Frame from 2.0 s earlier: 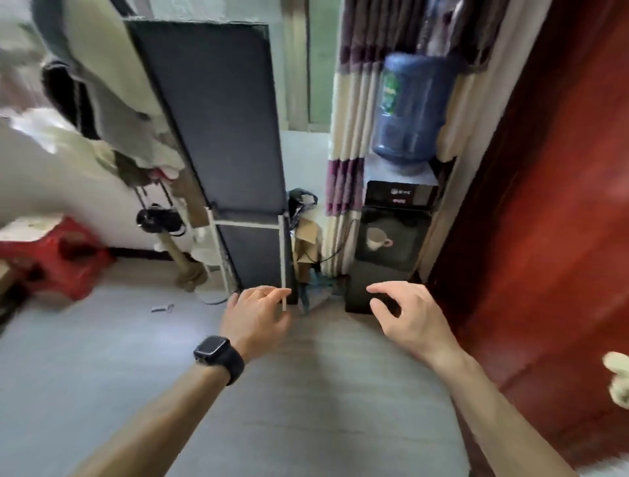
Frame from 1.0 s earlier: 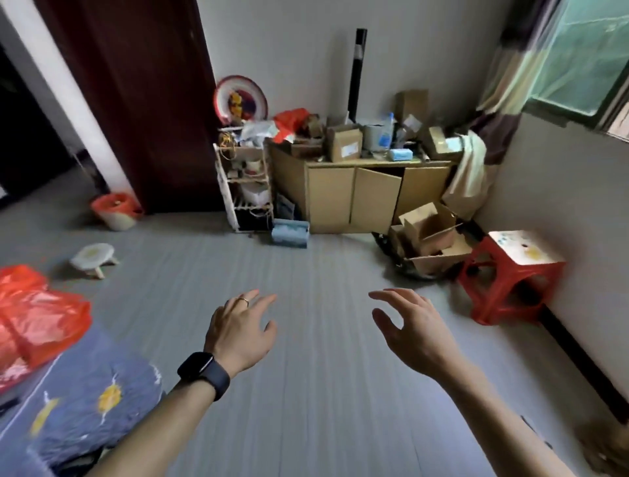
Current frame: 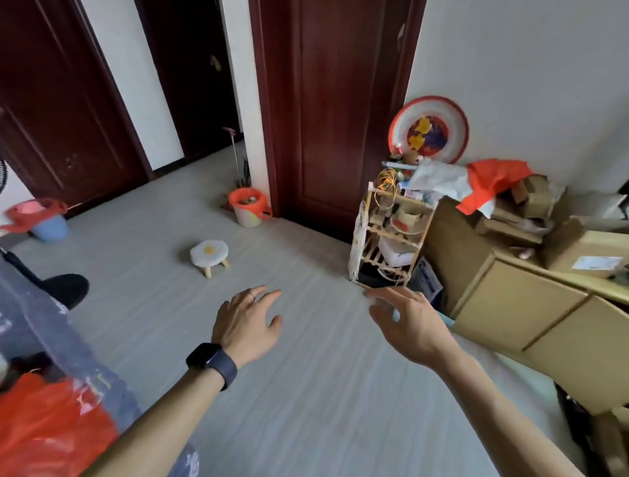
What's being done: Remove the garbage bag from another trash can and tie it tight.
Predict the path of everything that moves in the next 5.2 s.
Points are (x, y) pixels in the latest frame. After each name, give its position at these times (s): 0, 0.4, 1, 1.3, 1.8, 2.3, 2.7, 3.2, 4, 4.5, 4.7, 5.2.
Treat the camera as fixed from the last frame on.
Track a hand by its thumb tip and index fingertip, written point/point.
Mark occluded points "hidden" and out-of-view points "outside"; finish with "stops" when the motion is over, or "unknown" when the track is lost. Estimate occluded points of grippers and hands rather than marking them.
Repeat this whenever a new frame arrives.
left hand: (278, 318)/(279, 292) (253, 214)/(251, 205) (215, 158)/(213, 153) (215, 141)/(214, 136) (220, 131)/(218, 129) (222, 132)/(224, 133) (221, 151)/(225, 152) (233, 191)/(236, 187) (235, 197)/(238, 187) (236, 200)/(236, 194) (234, 199)/(236, 195) (229, 202)/(231, 208)
right hand: (372, 306)/(364, 294) (320, 196)/(315, 197) (263, 146)/(262, 146) (253, 134)/(252, 133) (249, 126)/(247, 127) (242, 125)/(242, 131) (239, 150)/(242, 150) (254, 192)/(261, 193) (256, 189)/(257, 189) (249, 201)/(251, 203) (243, 202)/(246, 202) (241, 214)/(238, 210)

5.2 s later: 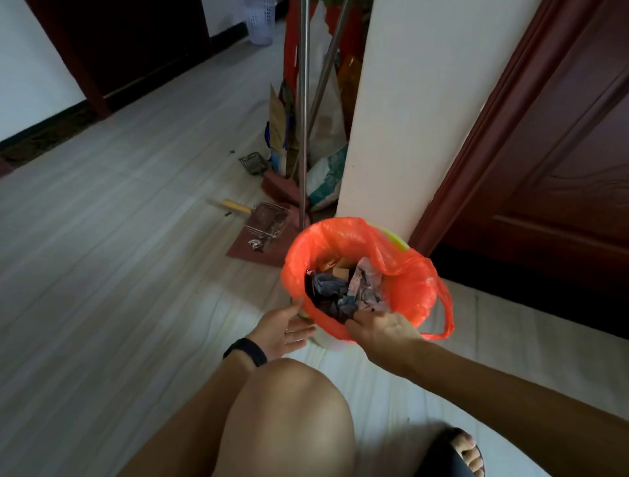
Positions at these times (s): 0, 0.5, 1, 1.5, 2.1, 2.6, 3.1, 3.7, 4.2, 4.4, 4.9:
red plastic garbage bag: (359, 279) (371, 276) (370, 277) (376, 276) (366, 272) (362, 273) (377, 280) (373, 272) (413, 229) (466, 213) outside
left hand: (305, 296)/(310, 312) (309, 292)/(308, 298) (307, 276)/(305, 287) (312, 285)/(309, 287) (294, 278)/(291, 279) (324, 244)/(329, 236) (371, 277)/(374, 276) (343, 307)/(313, 263) (362, 267)/(344, 210) (408, 227)/(387, 161) outside
right hand: (390, 362)/(370, 345) (393, 287)/(395, 289) (444, 317)/(443, 347) (449, 304)/(447, 301) (430, 235)/(430, 245) (405, 222)/(408, 221) (365, 248)/(377, 256) (416, 184)/(412, 199) (517, 45)/(492, 65) outside outside

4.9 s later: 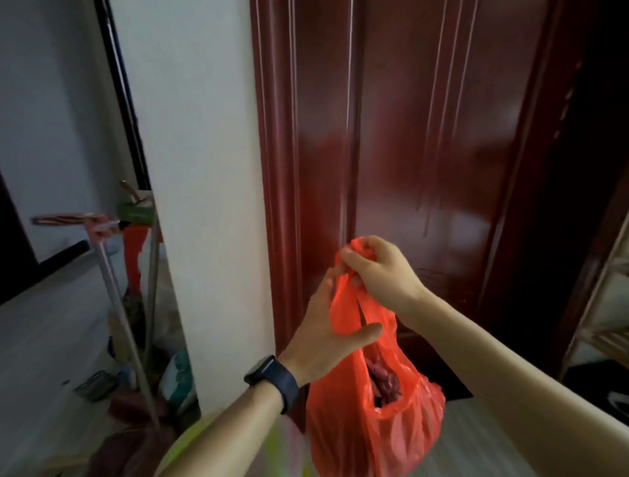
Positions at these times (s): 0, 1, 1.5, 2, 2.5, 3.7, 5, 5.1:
red plastic garbage bag: (371, 388) (398, 457) (406, 472) outside outside outside outside outside
left hand: (379, 327)/(347, 267) (406, 408)/(411, 416) (400, 437)/(388, 417) (379, 429)/(392, 457) (388, 449)/(391, 459) (418, 476)/outside (413, 446)/(422, 455) (406, 444)/(420, 453)
right hand: (342, 248)/(344, 257) (395, 446)/(411, 415) (425, 440)/(421, 454) (432, 451)/(415, 451) (428, 455)/(410, 463) (458, 463)/(431, 467) (426, 463)/(417, 468) (428, 458)/(422, 467)

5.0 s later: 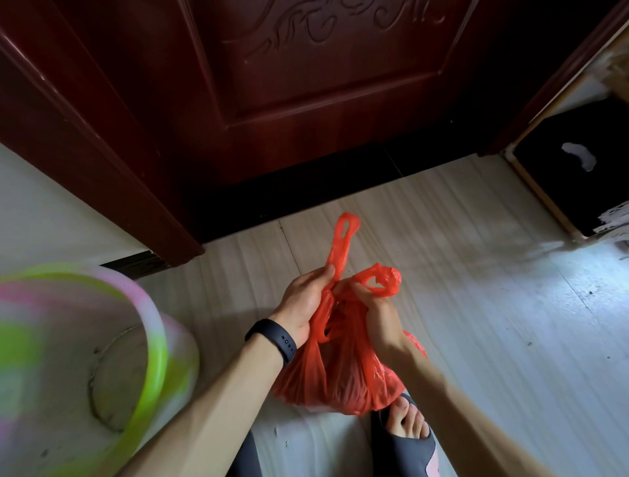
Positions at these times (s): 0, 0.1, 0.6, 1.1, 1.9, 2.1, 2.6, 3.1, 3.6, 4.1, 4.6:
red plastic garbage bag: (339, 354) (339, 354) (336, 342) (331, 316) (327, 307) (330, 319) (337, 323) (336, 338) (342, 353) (346, 338) (348, 334)
left hand: (336, 266)/(347, 275) (326, 263)/(344, 273) (282, 297)/(281, 289) (258, 254)/(271, 254) (312, 279)/(309, 283) (317, 294)/(314, 290) (323, 295)/(329, 289) (358, 298)/(354, 300) (344, 294)/(338, 310) (347, 299)/(359, 286) (346, 287)/(351, 287)
right hand: (351, 283)/(338, 295) (355, 276)/(345, 292) (405, 300)/(408, 312) (404, 280)/(384, 291) (345, 280)/(352, 305) (353, 280)/(344, 293) (343, 279)/(342, 307) (363, 284)/(354, 293) (349, 312)/(356, 305) (360, 292)/(366, 296) (350, 289)/(357, 290)

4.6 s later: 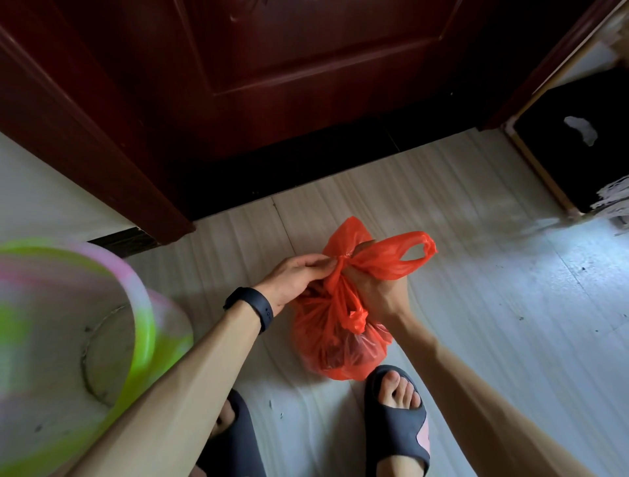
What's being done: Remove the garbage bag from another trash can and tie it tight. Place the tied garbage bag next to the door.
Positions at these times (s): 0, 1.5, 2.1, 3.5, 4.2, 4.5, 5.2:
red plastic garbage bag: (342, 310) (331, 290) (324, 274) (324, 246) hidden hidden hidden
left hand: (340, 262)/(345, 262) (312, 272)/(301, 277) (354, 286)/(341, 245) (315, 276)/(314, 235) unknown
right hand: (344, 265)/(351, 266) (377, 241)/(378, 252) (377, 231)/(365, 230) (393, 225)/(379, 210) unknown

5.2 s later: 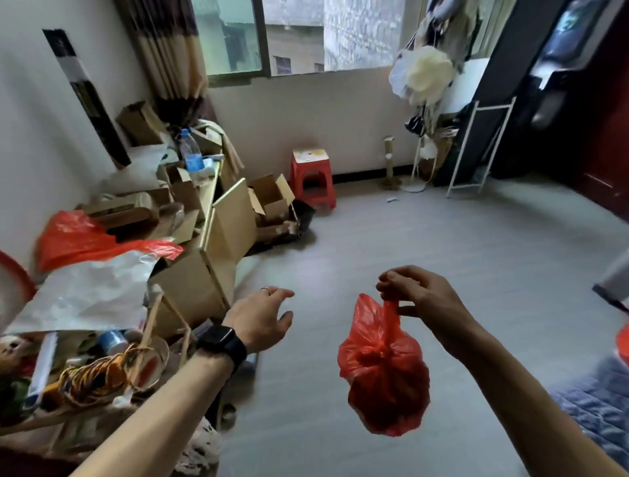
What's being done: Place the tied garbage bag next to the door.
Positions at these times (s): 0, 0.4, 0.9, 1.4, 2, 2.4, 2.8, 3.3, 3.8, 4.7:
red plastic garbage bag: (384, 369) (409, 229) (477, 175) (543, 145) (590, 124) outside outside outside outside outside
left hand: (293, 308)/(295, 286) (374, 203)/(377, 192) (450, 159)/(455, 153) (509, 133)/(512, 131) (576, 117)/(579, 117) (616, 113)/(617, 114) outside outside outside outside
right hand: (389, 273)/(381, 277) (455, 176)/(447, 180) (514, 135)/(511, 137) (576, 120)/(571, 121) (628, 108)/(624, 108) outside outside outside outside outside

